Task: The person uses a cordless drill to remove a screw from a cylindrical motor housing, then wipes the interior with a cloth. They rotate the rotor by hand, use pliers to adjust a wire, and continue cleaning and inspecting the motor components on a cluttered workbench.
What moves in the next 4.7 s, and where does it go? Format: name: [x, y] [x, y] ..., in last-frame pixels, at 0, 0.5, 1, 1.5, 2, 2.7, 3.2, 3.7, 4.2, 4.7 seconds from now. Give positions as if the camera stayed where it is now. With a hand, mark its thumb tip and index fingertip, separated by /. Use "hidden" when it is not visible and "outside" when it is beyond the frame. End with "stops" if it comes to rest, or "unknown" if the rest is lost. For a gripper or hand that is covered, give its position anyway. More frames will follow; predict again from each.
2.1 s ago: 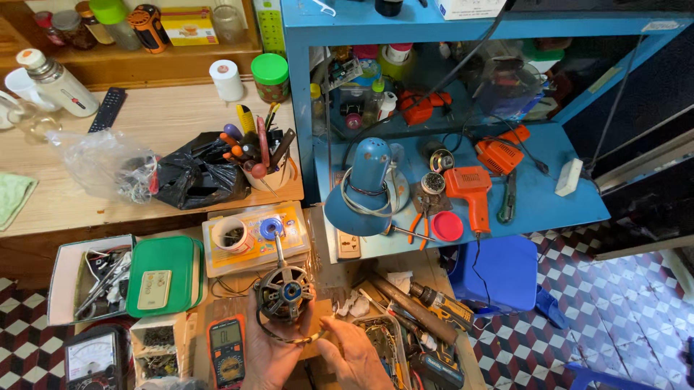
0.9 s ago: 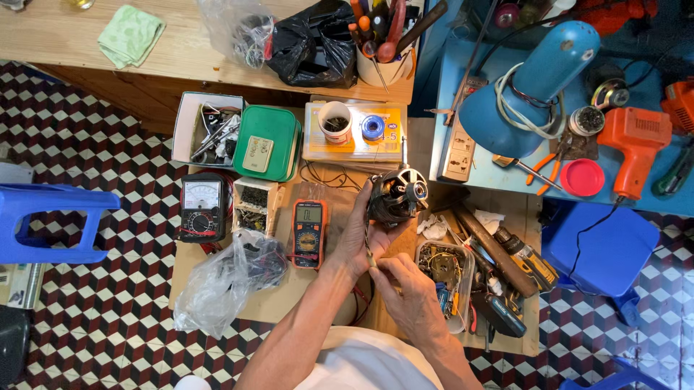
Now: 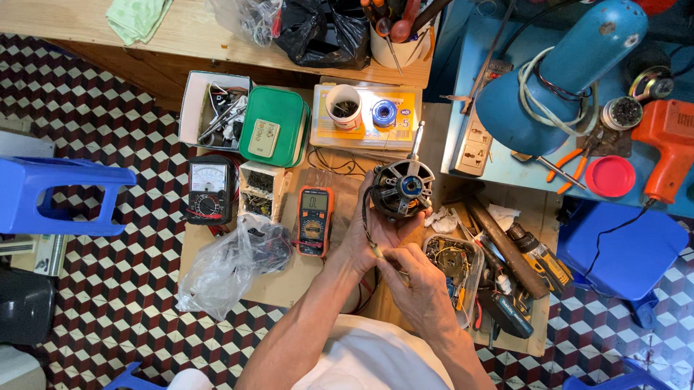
cylindrical electric motor with wire lead: [401, 190] [405, 192] [399, 197] [390, 200] [389, 200] [386, 204] [387, 207] [395, 209] [411, 205] [401, 201]
left hand: [367, 173]/[410, 177] [371, 175]/[411, 178] [366, 180]/[404, 182] [360, 184]/[401, 190] [360, 187]/[403, 196] [355, 190]/[397, 200] [358, 188]/[400, 198] [363, 185]/[407, 193] [374, 173]/[431, 187] [368, 175]/[412, 180]
right hand: [380, 264]/[386, 254] [380, 266]/[385, 254] [377, 270]/[383, 260] [377, 272]/[383, 262] [376, 272]/[381, 262] [372, 275]/[378, 265] [371, 276]/[377, 266] [374, 275]/[381, 267] [382, 273]/[391, 260] [377, 268]/[384, 258]

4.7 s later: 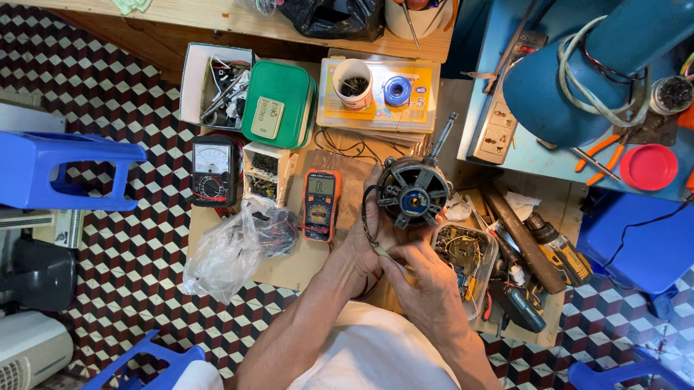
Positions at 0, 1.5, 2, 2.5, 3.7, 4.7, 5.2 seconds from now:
cylindrical electric motor with wire lead: [412, 193] [415, 152] [414, 152] [417, 153] [417, 154] [413, 159] [407, 170]
left hand: [377, 163]/[426, 170] [386, 133]/[421, 137] [384, 136]/[419, 137] [387, 134]/[420, 138] [387, 134]/[421, 138] [384, 139]/[418, 143] [378, 150]/[409, 153]
right hand: [384, 265]/[392, 254] [398, 210]/[404, 202] [397, 209]/[403, 201] [395, 209]/[403, 202] [395, 210]/[402, 204] [392, 214]/[401, 208] [386, 228]/[395, 220]

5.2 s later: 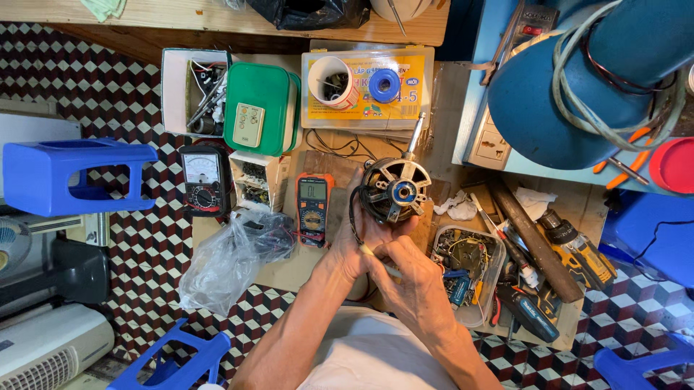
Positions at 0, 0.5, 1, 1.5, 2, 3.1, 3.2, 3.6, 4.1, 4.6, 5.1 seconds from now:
cylindrical electric motor with wire lead: [395, 191] [388, 205] [401, 272] [378, 253] [366, 259] [380, 253] stops
small brass-coloured metal plate: hidden hidden hidden hidden hidden [477, 264] [477, 264] [477, 264] [477, 264] [478, 248] [449, 296]
left hand: [360, 170]/[397, 171] [351, 190]/[393, 194] [364, 243]/[406, 247] [319, 257]/[344, 255] [360, 281]/[350, 246] [351, 320]/[337, 294] [358, 327]/[345, 303] [388, 334]/[375, 310] [403, 344]/[394, 319] [397, 340]/[387, 315] [408, 335]/[400, 310]
right hand: [370, 263]/[380, 254] [364, 284]/[374, 275] [374, 304]/[423, 244] [361, 279]/[393, 232] [408, 307]/[468, 269] [462, 292]/[466, 280] [460, 291]/[458, 271] [482, 303]/[490, 279] [471, 290]/[481, 278] [476, 262]/[489, 253] [444, 316]/[451, 320]

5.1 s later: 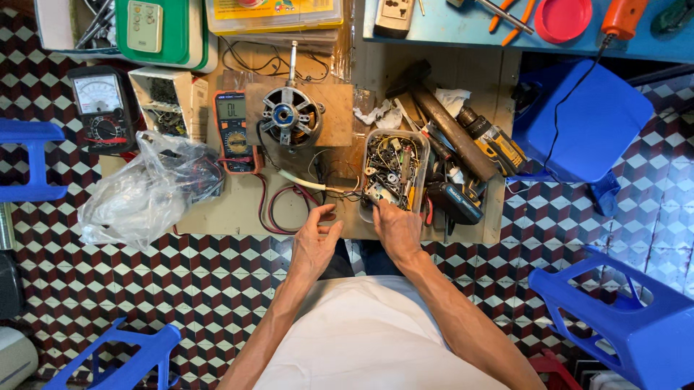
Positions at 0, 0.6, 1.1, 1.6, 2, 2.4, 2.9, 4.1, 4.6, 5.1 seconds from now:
cylindrical electric motor with wire lead: [290, 116] [290, 116] [290, 116] [290, 116] [290, 116] [290, 116] [290, 116] [290, 116] [290, 116] [275, 91]
wooden-handled hammer: [449, 127] [449, 127] [450, 122] [391, 107] [371, 83] stops
yellow and black cordless drill: [491, 153] [491, 153] [491, 153] [491, 153] [479, 151] [494, 145] [487, 84] [481, 66] stops
small brass-coloured metal plate: [380, 195] [379, 167] stops
left hand: [340, 224]/[331, 206] [358, 213]/[365, 194] [414, 204]/[418, 185] [421, 199]/[424, 179] [398, 195]/[400, 171] [389, 177]/[392, 154] [389, 176]/[391, 155] [386, 182]/[388, 161] [383, 159]/[387, 143] [280, 123]/[220, 44]
right hand: [375, 209]/[382, 212] [454, 217]/[449, 217] [474, 162]/[510, 137] [377, 147]/[407, 119] [464, 172]/[489, 173] [470, 166]/[495, 162] [469, 98]/[496, 83] [444, 181]/[452, 173] [452, 171]/[462, 152] [308, 123]/[306, 98]

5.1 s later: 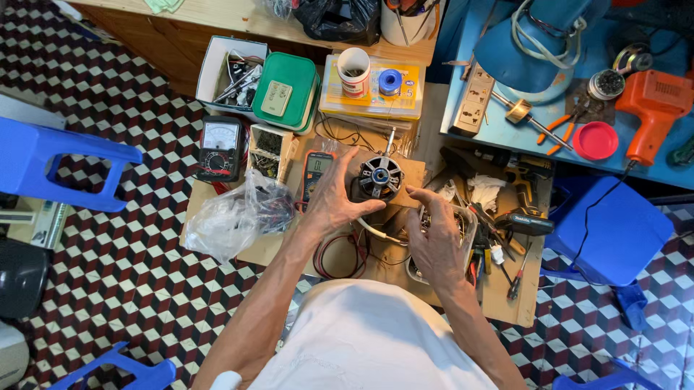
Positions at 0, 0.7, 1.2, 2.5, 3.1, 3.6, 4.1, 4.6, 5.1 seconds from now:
cylindrical electric motor with wire lead: [377, 180] [364, 172] [370, 170] [378, 174] stops
small brass-coloured metal plate: [434, 248] [434, 248] [434, 248] [434, 248] [434, 248] [434, 248] [441, 251] [466, 216] [452, 204]
left hand: [383, 206]/[354, 145] [372, 196]/[370, 150] [372, 190]/[372, 146] [385, 199]/[378, 150] stops
right hand: [412, 212]/[414, 194] [364, 205]/[364, 185] [363, 201]/[366, 178] [457, 251]/[458, 248] [474, 269]/[475, 266] [441, 251]/[454, 239] [453, 257]/[456, 253] [476, 238]/[479, 232] [451, 258]/[449, 256]

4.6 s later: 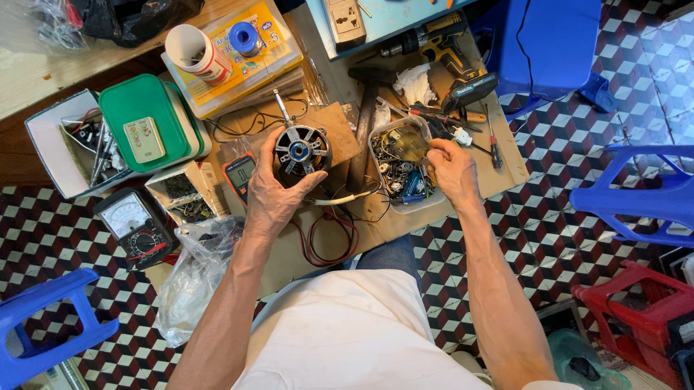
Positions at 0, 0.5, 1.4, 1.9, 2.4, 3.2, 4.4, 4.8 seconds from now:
cylindrical electric motor with wire lead: [300, 154] [300, 155] [298, 155] [300, 155] [299, 156] [291, 165] [302, 162] [302, 162]
long dark metal file: [440, 118] [440, 118] [440, 118] [440, 118] [440, 118] [445, 133] [375, 211] [428, 180]
small brass-coloured metal plate: [410, 144] [388, 144] [388, 144] [388, 144] [388, 144] [388, 144] hidden hidden
left hand: [324, 177]/[282, 127] [324, 178]/[283, 129] [321, 180]/[280, 130] [322, 178]/[282, 129] [320, 177]/[280, 129] [313, 187]/[272, 140] [306, 193]/[314, 191] [254, 60]/[247, 44]
right hand: [433, 153]/[432, 144] [422, 182]/[420, 181] [422, 179]/[420, 180] [403, 178]/[410, 163] [435, 171]/[435, 168] [482, 155]/[485, 154] [365, 252]/[360, 208] [392, 155]/[381, 144]

